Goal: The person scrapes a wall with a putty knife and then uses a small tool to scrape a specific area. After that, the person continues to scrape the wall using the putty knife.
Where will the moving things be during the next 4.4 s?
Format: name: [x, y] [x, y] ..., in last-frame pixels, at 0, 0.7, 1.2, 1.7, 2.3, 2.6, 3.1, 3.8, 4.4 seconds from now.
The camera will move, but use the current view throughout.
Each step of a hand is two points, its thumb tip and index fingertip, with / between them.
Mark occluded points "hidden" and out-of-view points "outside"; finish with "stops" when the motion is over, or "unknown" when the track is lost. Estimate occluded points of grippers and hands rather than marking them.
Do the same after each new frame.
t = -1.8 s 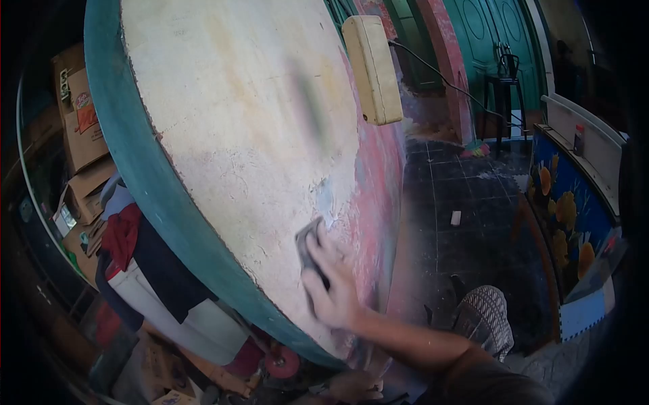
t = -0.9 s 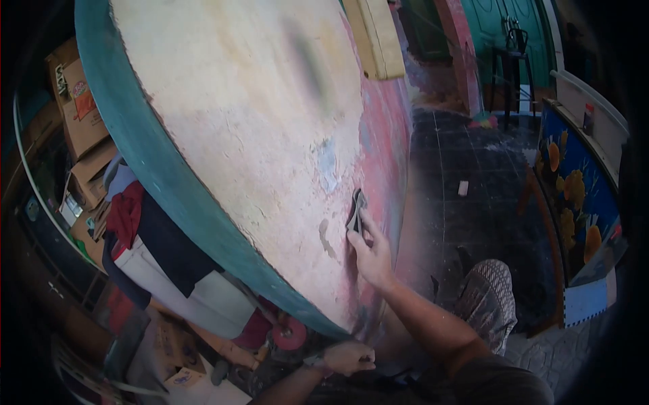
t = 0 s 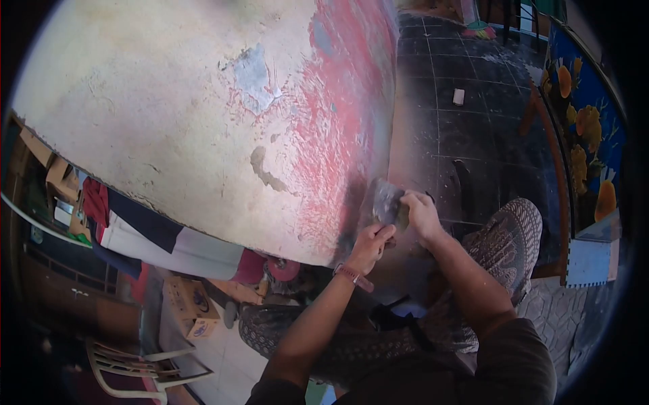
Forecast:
putty knife with wooden handle: [376, 208] [370, 218] [366, 223] [357, 225] [376, 185] [339, 125] [323, 154] [299, 170] [315, 172]
dark gray folded sandpaper: [389, 205] [395, 244] [398, 247] [399, 257] [380, 277] [376, 286] [380, 285] [380, 292] [377, 296]
left hand: [389, 225]/[392, 231] [376, 240]/[379, 245] [382, 244]/[386, 243] [388, 255]/[384, 251] [373, 293]/[375, 277] [372, 289]/[371, 276] [374, 285]/[372, 276] [369, 293]/[365, 286] [367, 293]/[364, 283]
right hand: [402, 197]/[397, 204] [387, 222]/[384, 219] [378, 211]/[375, 203] [363, 211]/[362, 193] [362, 155]/[363, 137] [340, 105]/[320, 99] [312, 147]/[303, 145] [285, 174]/[281, 164] [304, 173]/[301, 156]

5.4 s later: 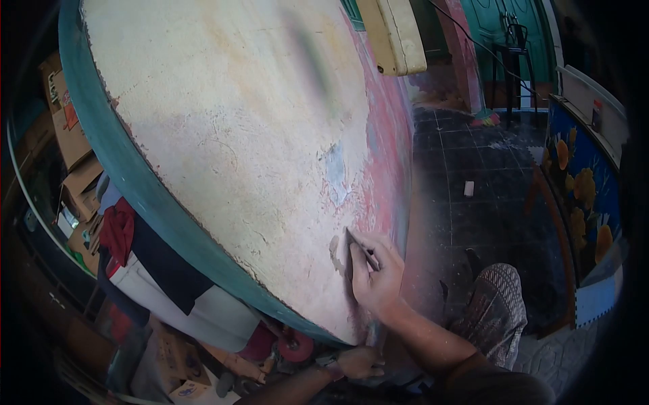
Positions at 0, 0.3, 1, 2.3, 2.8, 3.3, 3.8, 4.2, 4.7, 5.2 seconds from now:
putty knife with wooden handle: [366, 254] [367, 246] [356, 252] [359, 215] [358, 220] [357, 220] [359, 219] [364, 207] stops
right hand: [355, 250]/[355, 237] [357, 239]/[356, 227] [345, 242]/[344, 228] [346, 206]/[346, 196] [343, 211]/[344, 200] [343, 209]/[344, 197] [344, 205]/[344, 196] [350, 202]/[350, 193] stops

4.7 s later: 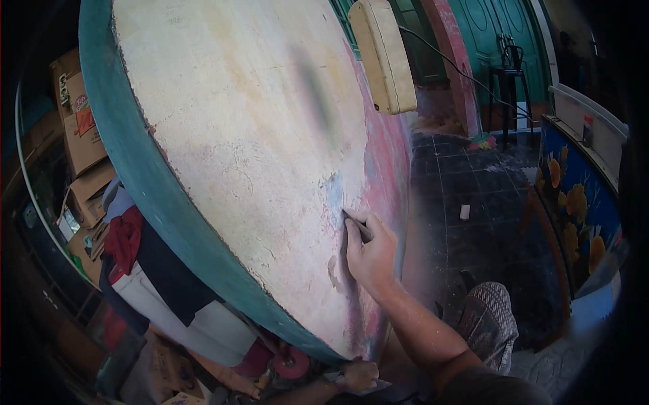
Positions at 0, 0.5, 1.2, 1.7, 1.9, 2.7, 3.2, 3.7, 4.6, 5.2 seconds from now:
dark gray folded sandpaper: [376, 385] hidden hidden hidden hidden hidden [369, 386] [350, 376] [353, 379] [353, 380]
left hand: [374, 386]/[369, 380] [373, 386]/[370, 381] [375, 385]/[373, 379] [375, 387]/[371, 380] [374, 386]/[373, 380] [372, 386]/[368, 381] [384, 387]/[375, 384] [353, 375]/[349, 369] stops

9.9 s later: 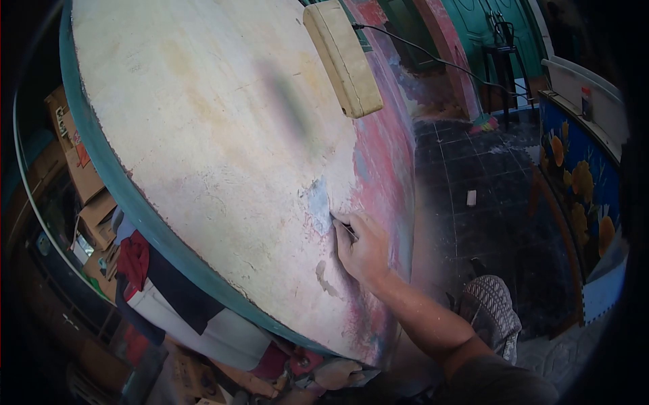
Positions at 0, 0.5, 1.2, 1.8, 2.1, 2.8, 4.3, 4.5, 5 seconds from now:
putty knife with wooden handle: [348, 231] [350, 228] [350, 224] [347, 231] [348, 228] [350, 228] [393, 299] [386, 282] [403, 332]
dark gray folded sandpaper: [361, 378] [361, 378] [361, 378] [361, 377] [361, 378] [362, 378] [437, 326] [425, 306] [406, 216]
left hand: [364, 376]/[358, 371] [364, 377]/[358, 373] [364, 376]/[359, 372] [364, 377]/[359, 371] [365, 377]/[361, 370] [365, 377]/[360, 371] [419, 322]/[422, 322] [405, 303]/[411, 304] [411, 357]/[408, 348]
right hand: [338, 227]/[338, 219] [339, 225]/[340, 218] [339, 220]/[339, 213] [338, 220]/[337, 211] [339, 221]/[338, 212] [341, 219]/[340, 210] [386, 282]/[382, 285] [403, 249]/[393, 252] [405, 214]/[402, 210]

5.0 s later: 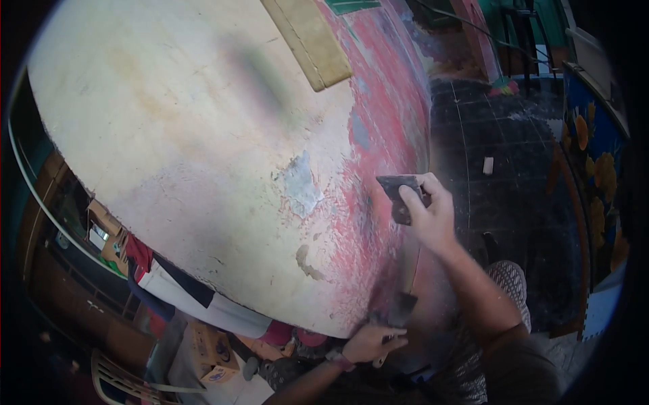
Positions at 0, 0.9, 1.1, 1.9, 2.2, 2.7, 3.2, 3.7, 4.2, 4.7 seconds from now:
putty knife with wooden handle: [400, 314] hidden hidden [385, 350] [379, 296] [406, 272] [401, 253] [350, 192] [348, 208] [346, 203]
dark gray folded sandpaper: [403, 196] [293, 179] [333, 174] [393, 311] [392, 320] [398, 315] [397, 335] [390, 356] [401, 361] [407, 358]
left hand: [403, 342]/[403, 332] [403, 362]/[402, 349] [401, 367]/[397, 356] [401, 344]/[401, 340] [390, 329]/[393, 334] [390, 319]/[396, 322] [390, 342]/[395, 333] [382, 358]/[392, 348] [385, 360]/[390, 352] [391, 351]/[395, 345]
right hand: [401, 194]/[399, 189] [301, 208]/[296, 176] [322, 198]/[323, 171] [392, 294]/[388, 296] [396, 285]/[398, 269] [413, 251]/[404, 250] [393, 238]/[390, 228] [337, 186]/[336, 183] [337, 199]/[337, 187] [344, 208]/[339, 191]

